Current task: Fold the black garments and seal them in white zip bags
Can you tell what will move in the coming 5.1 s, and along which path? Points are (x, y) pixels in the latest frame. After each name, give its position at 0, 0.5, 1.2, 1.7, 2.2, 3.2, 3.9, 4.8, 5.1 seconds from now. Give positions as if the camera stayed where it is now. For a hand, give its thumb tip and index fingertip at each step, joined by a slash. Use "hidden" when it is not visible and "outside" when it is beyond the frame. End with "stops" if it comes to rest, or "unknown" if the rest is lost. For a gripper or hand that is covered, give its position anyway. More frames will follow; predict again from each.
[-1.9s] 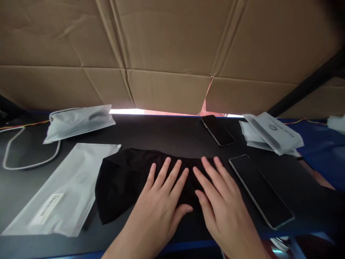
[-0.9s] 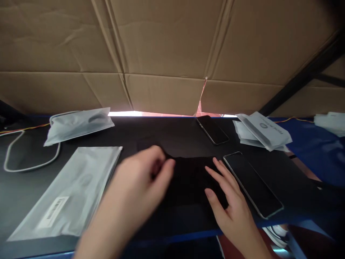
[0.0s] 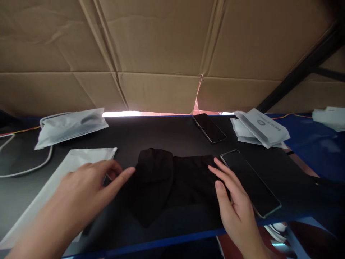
black garment: (170, 183) (164, 183) (173, 181) (169, 178) (183, 171) (165, 178) (171, 173) (168, 183) (163, 179)
white zip bag with barcode label: (67, 176) (67, 176) (67, 176) (111, 182) (139, 191) (132, 203) (130, 206) (127, 203) (128, 204)
left hand: (132, 168)/(120, 178) (153, 165)/(137, 185) (165, 184)/(163, 158) (121, 192)/(122, 195) (130, 181)/(127, 180) (144, 181)/(149, 163) (139, 187)/(146, 166) (151, 221)/(157, 171) (138, 202)/(150, 169)
right hand: (215, 182)/(208, 167) (223, 179)/(214, 172) (216, 183)/(209, 172) (173, 207)/(156, 197) (160, 206)/(157, 218) (167, 195)/(156, 182) (156, 200)/(147, 190) (118, 220)/(107, 191) (116, 210)/(109, 187)

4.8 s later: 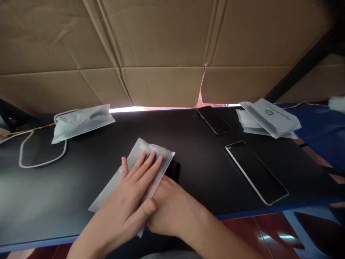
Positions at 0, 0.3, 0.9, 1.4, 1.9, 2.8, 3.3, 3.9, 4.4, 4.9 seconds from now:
black garment: (174, 171) (169, 168) (162, 174) (155, 180) (155, 193) (156, 180) (121, 175) (88, 175) hidden hidden
white zip bag with barcode label: (137, 183) (138, 185) (149, 189) (152, 190) (150, 196) (149, 180) (114, 172) (76, 181) (64, 176) (127, 158)
left hand: (159, 203)/(163, 160) (147, 187)/(156, 158) (147, 181)/(149, 153) (148, 182)/(151, 155) (171, 149)/(174, 145) (164, 141)/(163, 136) (126, 181)/(131, 157) (165, 181)/(164, 153) (124, 171)/(124, 150) (133, 172)/(136, 146)
right hand: (129, 203)/(118, 178) (127, 195)/(119, 175) (125, 198)/(112, 179) (170, 189)/(161, 192) (188, 152)/(185, 155) (186, 187)/(180, 188) (195, 175)/(192, 158) stops

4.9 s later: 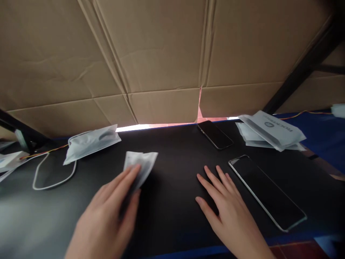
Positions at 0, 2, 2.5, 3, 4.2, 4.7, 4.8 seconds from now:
black garment: hidden (160, 202) (158, 207) (161, 202) (191, 193) (192, 183) (194, 192)
white zip bag with barcode label: (132, 180) (155, 212) (151, 216) (154, 210) (95, 198) (77, 201) (77, 201)
right hand: (198, 198)/(197, 175) (183, 222)/(174, 223) (190, 215)/(178, 213) (193, 193)/(190, 192) (211, 179)/(212, 165) (206, 187)/(208, 166) (206, 190)/(207, 168)

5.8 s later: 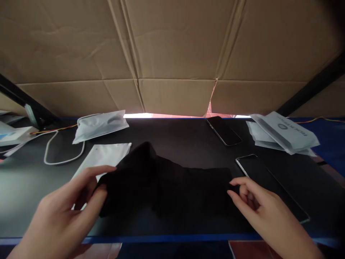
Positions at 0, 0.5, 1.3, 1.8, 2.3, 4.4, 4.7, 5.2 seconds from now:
black garment: (164, 186) (173, 189) (186, 175) (188, 180) (182, 183) (176, 182) (152, 179) (168, 182)
left hand: (105, 184)/(112, 174) (147, 166)/(150, 164) (173, 184)/(175, 177) (173, 186)/(184, 182) (172, 171)/(176, 151) (153, 189)/(165, 176) (187, 194)/(194, 169) unknown
right hand: (229, 191)/(230, 190) (234, 188)/(224, 184) (240, 164)/(236, 161) (227, 180)/(219, 176) unknown

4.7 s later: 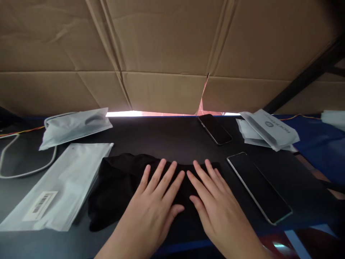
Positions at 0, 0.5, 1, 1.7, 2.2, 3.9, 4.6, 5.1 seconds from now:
black garment: (140, 187) (159, 188) (187, 190) (183, 193) (172, 197) (187, 169) (177, 184) (171, 181)
white zip bag with barcode label: (60, 187) (60, 187) (60, 187) (60, 187) (60, 187) (139, 177) (135, 183) (137, 196)
right hand: (196, 195)/(189, 173) (216, 200)/(206, 180) (221, 197)/(212, 182) (224, 196)/(215, 182) (230, 194)/(221, 182) (160, 199)/(157, 209) (185, 204)/(175, 192) (166, 220)/(161, 191)

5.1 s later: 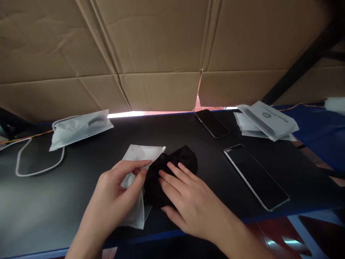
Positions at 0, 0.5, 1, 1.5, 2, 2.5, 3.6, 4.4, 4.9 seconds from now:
black garment: (167, 173) (175, 164) (167, 171) (166, 166) (165, 175) (143, 192) (143, 185) (101, 193) (68, 199)
white zip bag with barcode label: (135, 186) (133, 192) (132, 198) (133, 196) (139, 197) (138, 197) (137, 192) (91, 201) (55, 208)
left hand: (147, 171)/(149, 163) (143, 176)/(151, 159) (142, 189)/(148, 160) (147, 200)/(150, 161) (152, 220)/(155, 164) (146, 178)/(156, 158) (154, 189)/(147, 156) unknown
right hand: (162, 206)/(158, 181) (149, 201)/(147, 175) (149, 232)/(143, 199) (137, 205)/(132, 188) (132, 211)/(126, 202) (172, 179)/(164, 173) (192, 181)/(186, 176) (194, 183)/(189, 168) (188, 188)/(185, 164)

